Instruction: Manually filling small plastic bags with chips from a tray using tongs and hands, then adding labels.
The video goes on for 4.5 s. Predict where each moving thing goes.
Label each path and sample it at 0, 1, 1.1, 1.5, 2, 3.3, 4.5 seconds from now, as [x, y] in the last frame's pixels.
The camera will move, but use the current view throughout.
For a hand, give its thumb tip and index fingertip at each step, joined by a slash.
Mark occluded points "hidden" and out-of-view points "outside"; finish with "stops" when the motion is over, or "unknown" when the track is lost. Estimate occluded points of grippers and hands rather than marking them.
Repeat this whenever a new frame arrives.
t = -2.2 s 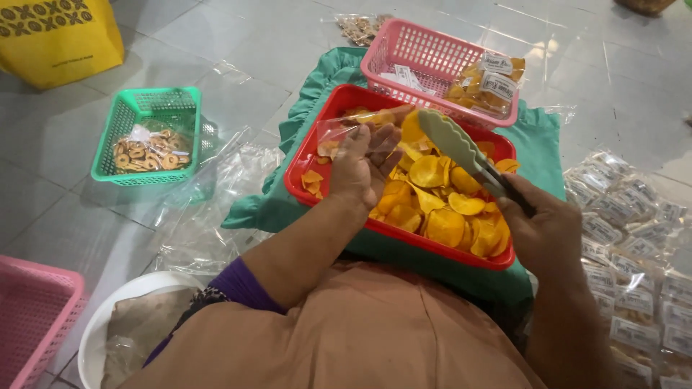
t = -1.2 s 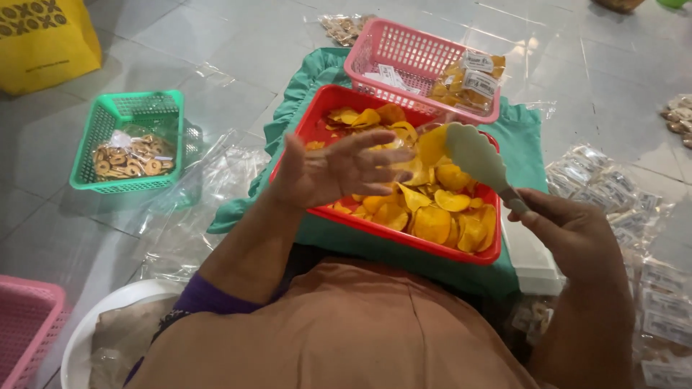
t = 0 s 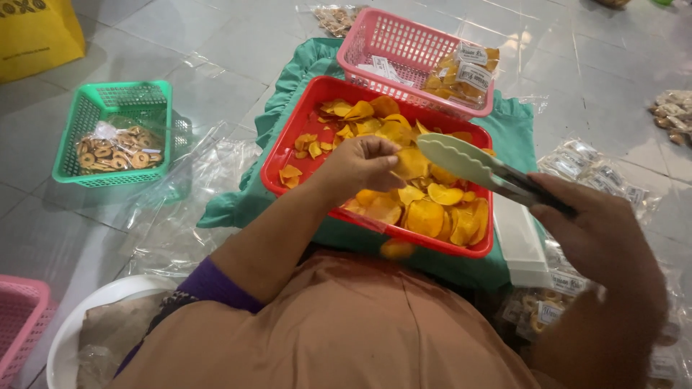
pale green tongs: [489, 173] [477, 168] [501, 195] [501, 195] [501, 195] [503, 202] [494, 210]
small clear plastic bag: [384, 194] [364, 146] [360, 149] [362, 140] [356, 144] [327, 115] [314, 120]
yellow chip: [410, 164] [359, 153] [357, 154] [358, 152] [351, 150] [329, 127] [315, 144]
left hand: [392, 164]/[395, 156] [354, 143]/[358, 135] [350, 142]/[353, 135] [351, 139]/[353, 132] [340, 134]/[343, 127] [313, 119]/[320, 108] [314, 120]/[318, 115]
right hand: [539, 216]/[539, 175] [479, 250]/[477, 222] [453, 295]/[435, 303] [394, 265]/[376, 258] [386, 255]/[374, 253] [539, 263]/[524, 202] [565, 218]/[559, 207]

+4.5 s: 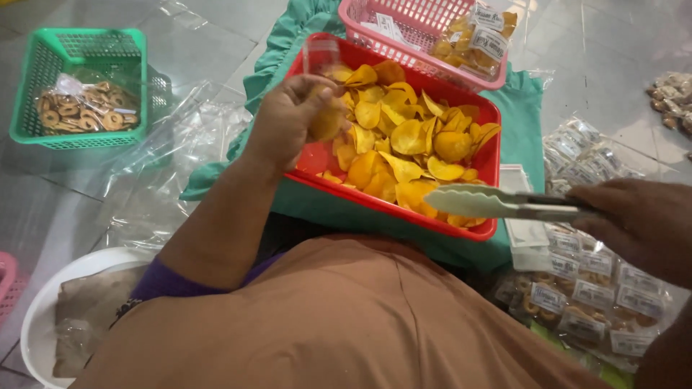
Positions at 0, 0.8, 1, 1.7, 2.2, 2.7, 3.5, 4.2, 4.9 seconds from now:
pale green tongs: [514, 204] [532, 149] [545, 112] [532, 135] [501, 150] [493, 145] [468, 100] [464, 120] [522, 113]
small clear plastic bag: [324, 91] [367, 124] [384, 145] [402, 162] [404, 184] [404, 164] [339, 92] [331, 90] [359, 112]
yellow chip: hidden [436, 128] [436, 96] [416, 150] [396, 193] [388, 173] [325, 123] [320, 116] [348, 132]
left hand: [325, 91]/[329, 85] [364, 137]/[377, 118] [379, 151]/[394, 132] [402, 146]/[408, 161] [428, 158]/[438, 171] [366, 191]/[411, 159] [324, 132]/[341, 100] [322, 124]/[331, 93] [351, 136]/[362, 111]
right hand: [585, 216]/[577, 203] [612, 166]/[597, 145] [636, 136]/[625, 116] [624, 125]/[606, 109] [594, 148]/[573, 119] [585, 140]/[566, 116] [512, 104]/[515, 91] [516, 125]/[519, 107] [587, 123]/[612, 118]

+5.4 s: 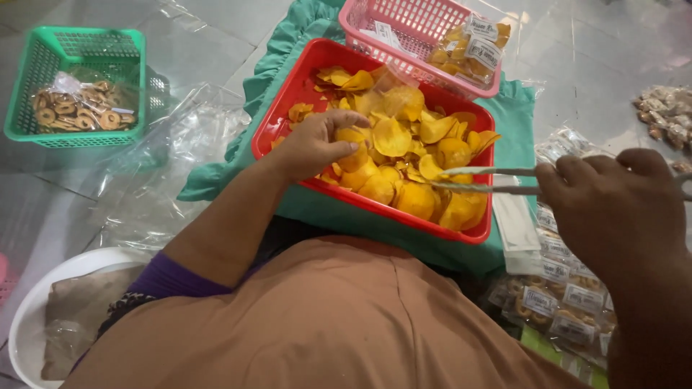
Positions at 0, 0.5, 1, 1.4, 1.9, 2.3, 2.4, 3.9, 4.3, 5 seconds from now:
pale green tongs: [508, 180] [560, 126] [550, 113] [556, 108] [528, 113] [511, 107] [512, 98] [464, 115] [492, 118] [472, 134]
small clear plastic bag: [370, 119] [377, 131] [378, 145] [376, 150] [374, 159] [373, 162] [370, 159] [371, 160] [372, 152] [385, 172]
yellow chip: hidden [452, 118] [431, 132] [440, 127] [415, 147] [408, 147] [401, 136] [375, 161] [370, 154] hidden
left hand: [351, 151]/[366, 129] [351, 163]/[371, 140] [349, 173]/[375, 154] [347, 176]/[377, 158] [348, 179]/[379, 159] [342, 177]/[382, 151] [341, 174]/[378, 145] [363, 144]/[371, 159] [363, 138]/[368, 154] [388, 155]/[384, 170]
right hand: [558, 174]/[562, 162] [638, 153]/[633, 127] [633, 120]/[616, 90] [641, 111]/[618, 94] [609, 112]/[582, 91] [601, 98]/[572, 83] [608, 97]/[576, 72] [558, 84]/[542, 75] [578, 114]/[567, 95] [566, 126]/[550, 109]

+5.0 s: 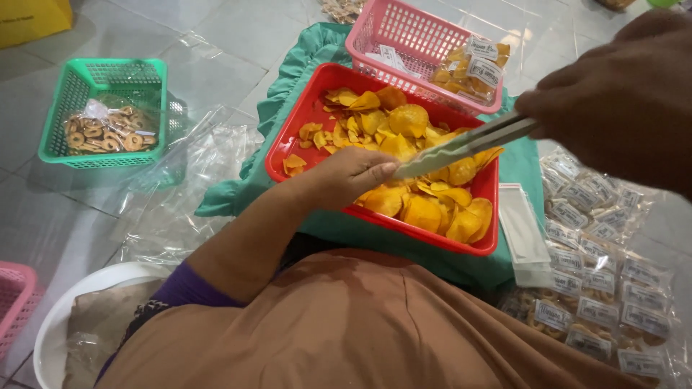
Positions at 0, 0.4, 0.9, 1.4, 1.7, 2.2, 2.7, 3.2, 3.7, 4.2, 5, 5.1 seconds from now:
pale green tongs: [470, 144] [459, 145] [467, 141] [463, 152] [468, 163] [481, 147] [502, 140] [529, 122] [444, 139] [418, 154] [451, 168] [449, 169]
small clear plastic bag: [389, 182] [387, 180] [383, 163] [381, 170] [385, 184] [392, 172] [388, 170] [364, 128] [317, 98] [289, 88] [348, 103] [360, 108]
yellow chip: hidden hidden hidden hidden hidden hidden hidden [371, 121] [309, 79] [275, 66] [345, 81] [358, 93]
left hand: [391, 165]/[389, 180] [402, 157]/[389, 182] [386, 149]/[398, 137] [349, 196]/[384, 163] [356, 202]/[375, 180] [372, 200]/[389, 173] [369, 196]/[389, 165] [355, 173]/[373, 142] [304, 97]/[321, 99] [280, 87]/[296, 87] [345, 104]/[357, 105] [351, 114]/[363, 119]
right hand: [558, 133]/[542, 118] [540, 124]/[531, 119] [558, 123]/[540, 121] [550, 138]/[536, 130] [550, 149]/[533, 133] [573, 142]/[555, 115] [602, 137]/[573, 106] [601, 130]/[596, 110] [479, 136]/[482, 113] [451, 156]/[453, 139] [498, 169]/[497, 160] [491, 169]/[494, 159]

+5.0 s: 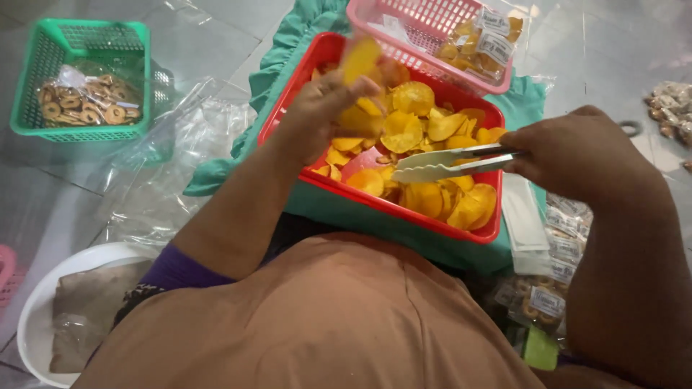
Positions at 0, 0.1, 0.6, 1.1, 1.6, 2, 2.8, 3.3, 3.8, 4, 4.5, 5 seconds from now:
pale green tongs: [465, 161] [463, 161] [469, 153] [458, 150] [459, 159] [450, 161] [572, 104] [574, 93] [564, 88] [543, 99] [506, 119] [499, 122]
small clear plastic bag: [362, 86] [374, 92] [374, 105] [386, 111] [370, 102] [367, 102] [386, 122] [404, 136] [410, 143] [410, 143] [402, 156] [402, 154]
yellow chip: [360, 61] [373, 75] [376, 92] [383, 106] [370, 90] [365, 86] hidden hidden hidden hidden hidden hidden
yellow chip: hidden hidden hidden hidden hidden hidden [455, 99] [452, 114] [449, 129] [434, 136] [407, 152] [403, 151]
left hand: [360, 88]/[372, 88] [366, 99]/[377, 105] [368, 109]/[376, 111] [371, 122]/[377, 117] [362, 105]/[370, 100] [358, 103]/[365, 98] [375, 132]/[379, 127] [382, 149]/[387, 138] [387, 159]/[391, 148] [389, 161]/[393, 150] [389, 166]/[399, 152] [389, 161]/[398, 154]
right hand: [516, 165]/[515, 155] [509, 164]/[511, 153] [521, 155]/[517, 141] [499, 145]/[497, 136] [505, 162]/[499, 143] [484, 157]/[483, 145] [653, 123]/[637, 104] [673, 87]/[648, 67] [654, 72]/[634, 54] [640, 82]/[621, 63] [582, 101]/[581, 91] [582, 108]/[575, 91]

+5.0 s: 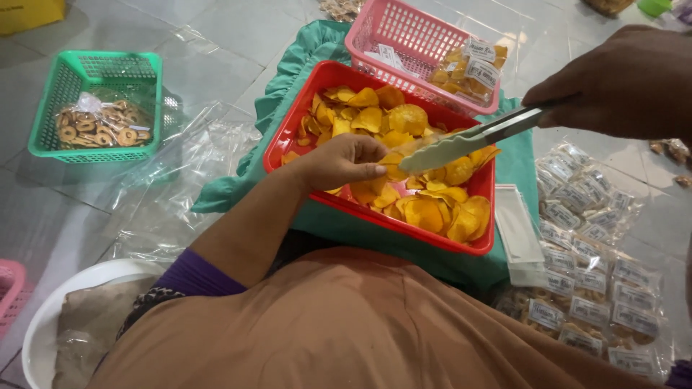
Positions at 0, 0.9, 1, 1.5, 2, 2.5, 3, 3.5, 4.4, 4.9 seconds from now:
pale green tongs: [481, 136] [551, 93] [541, 114] [542, 111] [491, 125] [491, 123] [586, 128] [594, 126] [460, 44] [438, 26]
small clear plastic bag: [391, 168] [371, 138] [370, 135] [397, 142] [446, 181] [453, 185] [491, 180] [521, 170] [339, 88] [335, 104]
left hand: [380, 174]/[388, 167] [359, 127]/[367, 126] [357, 124]/[367, 117] [378, 148]/[387, 133] [432, 183]/[436, 180] [441, 200]/[445, 159] [431, 201]/[437, 178] [430, 201]/[434, 163] [337, 101]/[345, 93] [333, 109]/[337, 103]
right hand: [553, 121]/[547, 106] [613, 137]/[597, 109] [593, 168]/[585, 143] [541, 204]/[527, 171] [491, 207]/[475, 160] [491, 203]/[481, 170] [569, 196]/[558, 165] [586, 178]/[569, 155] [481, 61]/[491, 56] [465, 31]/[466, 27]

